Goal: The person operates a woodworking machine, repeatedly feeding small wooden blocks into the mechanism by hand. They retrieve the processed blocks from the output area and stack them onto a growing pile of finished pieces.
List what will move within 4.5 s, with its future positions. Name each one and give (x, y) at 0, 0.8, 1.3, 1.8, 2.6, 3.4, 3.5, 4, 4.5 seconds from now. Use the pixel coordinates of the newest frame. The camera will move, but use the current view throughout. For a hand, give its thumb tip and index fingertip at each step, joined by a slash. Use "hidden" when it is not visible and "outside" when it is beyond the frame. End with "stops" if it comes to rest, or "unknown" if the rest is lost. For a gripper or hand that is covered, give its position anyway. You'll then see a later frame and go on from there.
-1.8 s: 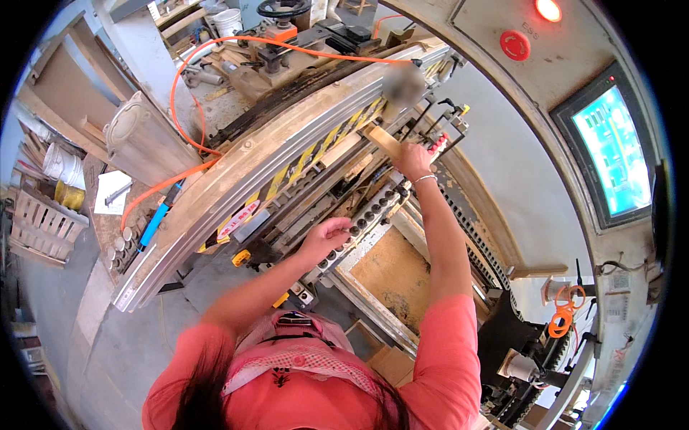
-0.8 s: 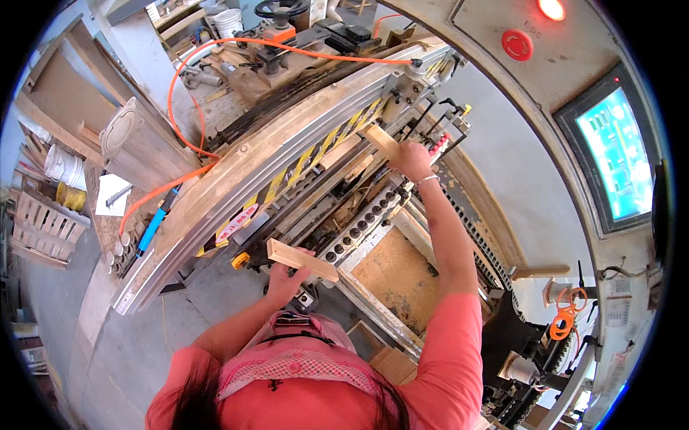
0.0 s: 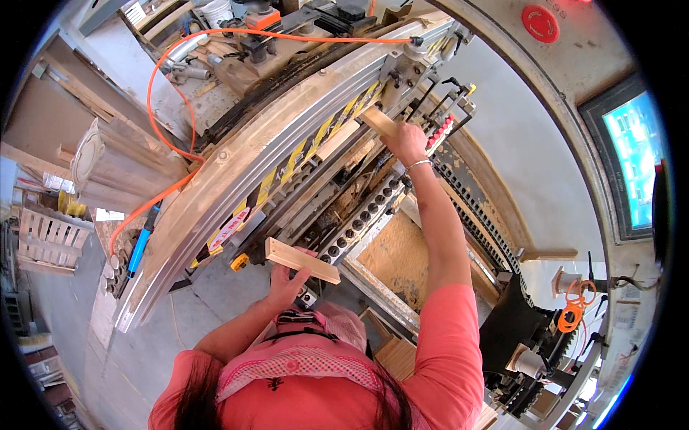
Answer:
small light wooden block: (303, 261) (302, 262) (302, 261) (294, 265) (168, 261) (187, 218) (188, 218) (180, 217) hidden
small light wooden block: (383, 125) (381, 125) (381, 124) (383, 124) (388, 122) (393, 129) (394, 130) (397, 135) (389, 130)
left hand: (309, 270)/(305, 253) (308, 271)/(304, 252) (307, 272)/(304, 254) (302, 273)/(298, 254) (175, 265)/(178, 259) (186, 216)/(186, 212) (184, 218)/(186, 216) (184, 237)/(185, 232) (294, 276)/(295, 263)
right hand: (383, 138)/(399, 134) (379, 137)/(396, 133) (379, 136)/(396, 132) (383, 134)/(399, 131) (391, 133)/(408, 123) (432, 282)/(443, 275) (431, 288)/(442, 281) (424, 238)/(435, 230) (398, 146)/(408, 129)

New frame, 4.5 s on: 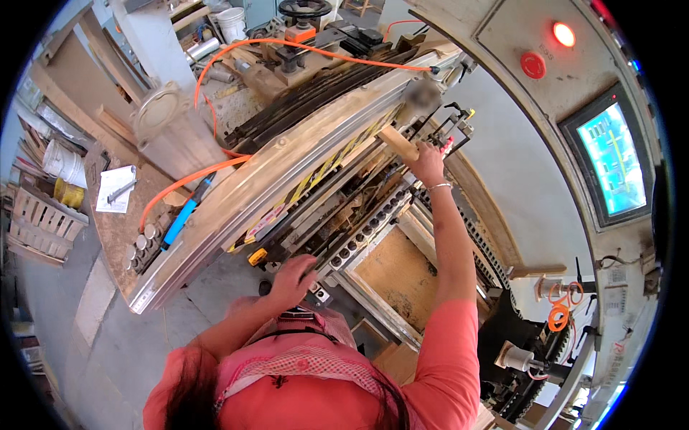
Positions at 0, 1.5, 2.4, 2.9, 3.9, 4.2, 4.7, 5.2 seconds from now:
small light wooden block: (401, 145) (387, 144) (386, 144) (386, 144) (402, 152) stops
small light wooden block: hidden hidden hidden hidden hidden hidden outside (394, 418)
left hand: (310, 274)/(311, 261) (318, 276)/(320, 260) (317, 277)/(320, 260) (315, 277)/(317, 259) (321, 262)/(329, 241) (322, 260)/(329, 240) (322, 262)/(330, 242) (323, 267)/(331, 245)
right hand: (407, 160)/(416, 146) (390, 161)/(403, 155) (390, 157)/(401, 153) (386, 159)/(399, 153) (329, 421)/(340, 427) (329, 424)/outside outside (376, 426)/(391, 429)

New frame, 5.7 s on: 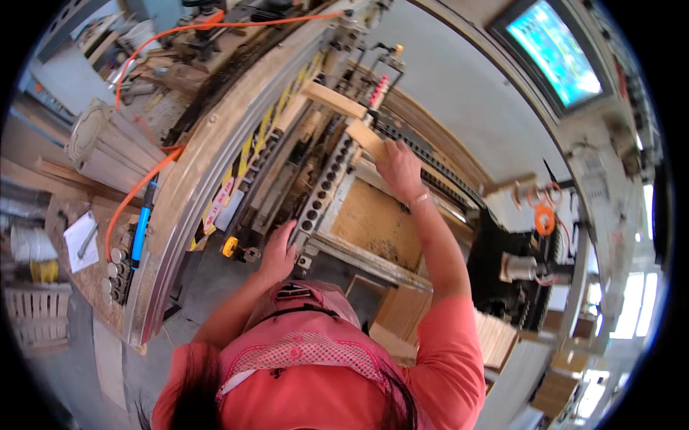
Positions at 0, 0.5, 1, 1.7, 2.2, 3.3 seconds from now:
small light wooden block: (335, 100) (320, 99) (330, 157) (288, 245) (289, 245) (291, 251)
small light wooden block: (369, 142) (326, 95) (342, 150) (328, 97) (326, 100) (320, 99)
left hand: (293, 246)/(293, 222) (295, 251)/(291, 226) (320, 200)/(309, 179) (294, 249)/(285, 236) (295, 251)/(286, 237) (300, 263)/(291, 244)
right hand: (382, 163)/(388, 148) (334, 113)/(341, 103) (355, 173)/(354, 158) (339, 113)/(346, 103) (332, 114)/(344, 105) (326, 113)/(337, 104)

